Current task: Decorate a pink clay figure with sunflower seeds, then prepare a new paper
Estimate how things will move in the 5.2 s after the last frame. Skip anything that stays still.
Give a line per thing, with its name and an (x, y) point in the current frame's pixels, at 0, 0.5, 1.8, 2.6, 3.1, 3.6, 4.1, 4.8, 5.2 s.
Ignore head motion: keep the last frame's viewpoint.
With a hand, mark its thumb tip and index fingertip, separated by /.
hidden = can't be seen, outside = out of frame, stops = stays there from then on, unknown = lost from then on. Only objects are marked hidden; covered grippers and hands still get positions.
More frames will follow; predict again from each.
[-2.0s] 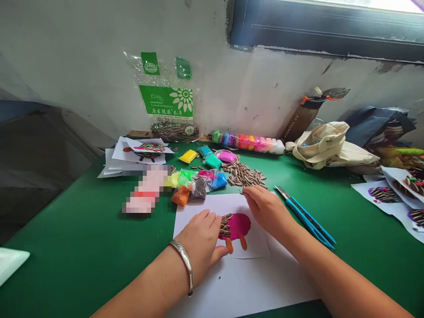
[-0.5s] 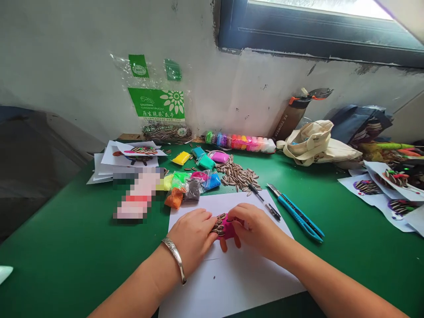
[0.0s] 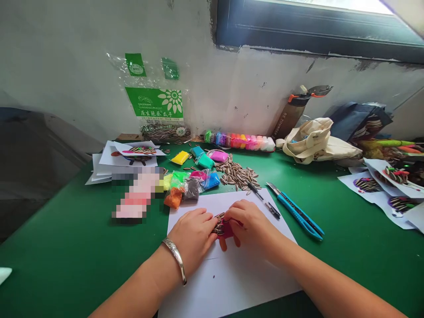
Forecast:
striped sunflower seed: hidden hidden hidden hidden (247, 191) (226, 221) (225, 221) stops
left hand: (212, 233)/(218, 227) (212, 231)/(218, 228) (212, 232)/(218, 228) (206, 222)/(210, 225) (209, 228)/(213, 229) (213, 230)/(217, 230) (214, 232)/(220, 230) stops
right hand: (234, 221)/(230, 233) (226, 228)/(225, 228) (229, 220)/(234, 231) (252, 192)/(246, 194) (250, 195)/(246, 198) (231, 223)/(230, 236) (230, 221)/(233, 239) (227, 221)/(233, 241) (225, 224)/(228, 240)

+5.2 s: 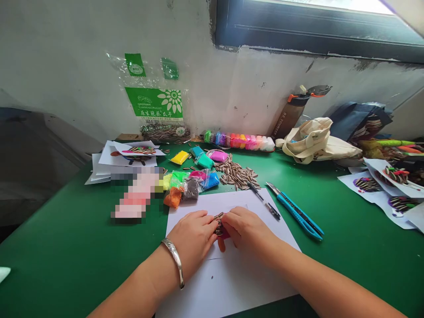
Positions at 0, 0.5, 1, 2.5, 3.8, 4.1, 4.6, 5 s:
right hand: (225, 224)/(228, 240) (229, 222)/(235, 240) (229, 221)/(236, 238) (253, 187)/(250, 190) (232, 227)/(231, 239) (228, 229)/(227, 242) (235, 226)/(237, 241) (231, 231)/(228, 239)

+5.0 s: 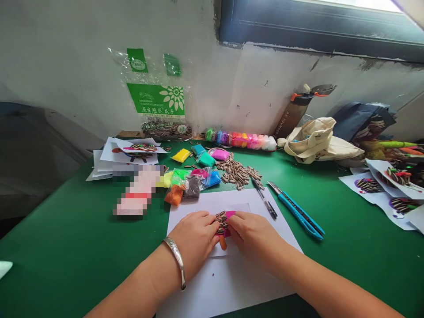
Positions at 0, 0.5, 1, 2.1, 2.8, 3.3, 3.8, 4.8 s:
striped sunflower seed: hidden hidden hidden hidden hidden (245, 183) (236, 231) (229, 231)
left hand: (218, 235)/(220, 231) (218, 235)/(221, 231) (216, 236)/(221, 235) (209, 245)/(222, 229) (211, 250)/(222, 230) (210, 246)/(221, 226) (210, 240)/(219, 226) (212, 250)/(222, 222)
right hand: (232, 229)/(229, 237) (236, 224)/(237, 237) (239, 216)/(240, 228) (250, 203)/(242, 205) (246, 189)/(242, 192) (251, 188)/(245, 190) (242, 230)/(236, 236) (237, 230)/(229, 237)

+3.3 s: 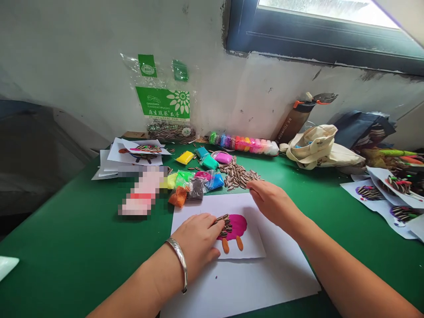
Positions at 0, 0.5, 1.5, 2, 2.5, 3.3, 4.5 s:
striped sunflower seed: (248, 186) (239, 234) (233, 234) (231, 234) stops
right hand: (254, 191)/(248, 193) (245, 233)/(239, 239) (241, 233)/(232, 239) (237, 234)/(230, 243) (236, 235)/(231, 241) (238, 233)/(236, 241) (241, 226)/(243, 243)

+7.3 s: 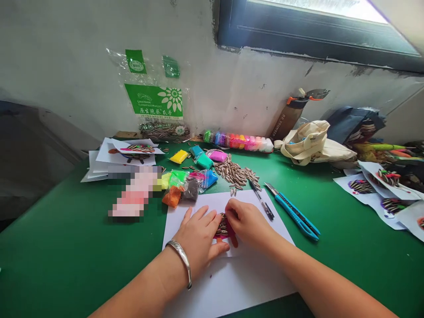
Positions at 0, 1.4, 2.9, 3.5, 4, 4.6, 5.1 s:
striped sunflower seed: hidden (231, 189) (230, 214) stops
left hand: (226, 244)/(225, 220) (222, 242)/(221, 217) (202, 220)/(209, 220) (218, 233)/(225, 224) (219, 235)/(223, 227) stops
right hand: (230, 212)/(229, 220) (235, 190)/(228, 191) (238, 217)/(232, 227) (235, 217)/(234, 230) (233, 217)/(233, 226) (235, 217)/(237, 228) (234, 215)/(236, 225)

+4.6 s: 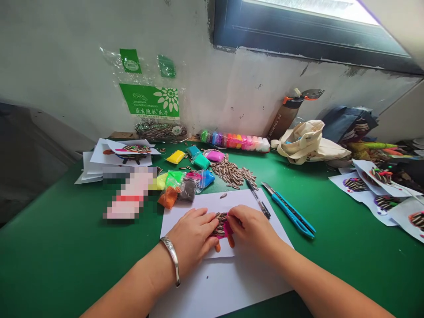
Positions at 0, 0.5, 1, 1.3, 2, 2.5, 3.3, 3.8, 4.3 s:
striped sunflower seed: (223, 196) (223, 196) (222, 193) (232, 198) (227, 220) (223, 222) (227, 224) (225, 222) hidden
left hand: (216, 237)/(220, 228) (215, 237)/(219, 229) (215, 244)/(221, 226) (218, 247)/(222, 224) (218, 243)/(222, 230) (217, 242)/(222, 229) stops
right hand: (232, 217)/(234, 228) (231, 215)/(233, 225) (226, 193)/(224, 198) (237, 198)/(231, 202) (232, 220)/(230, 229) (228, 220)/(231, 234) (236, 223)/(236, 231) (233, 221)/(234, 233) (242, 199)/(236, 198)

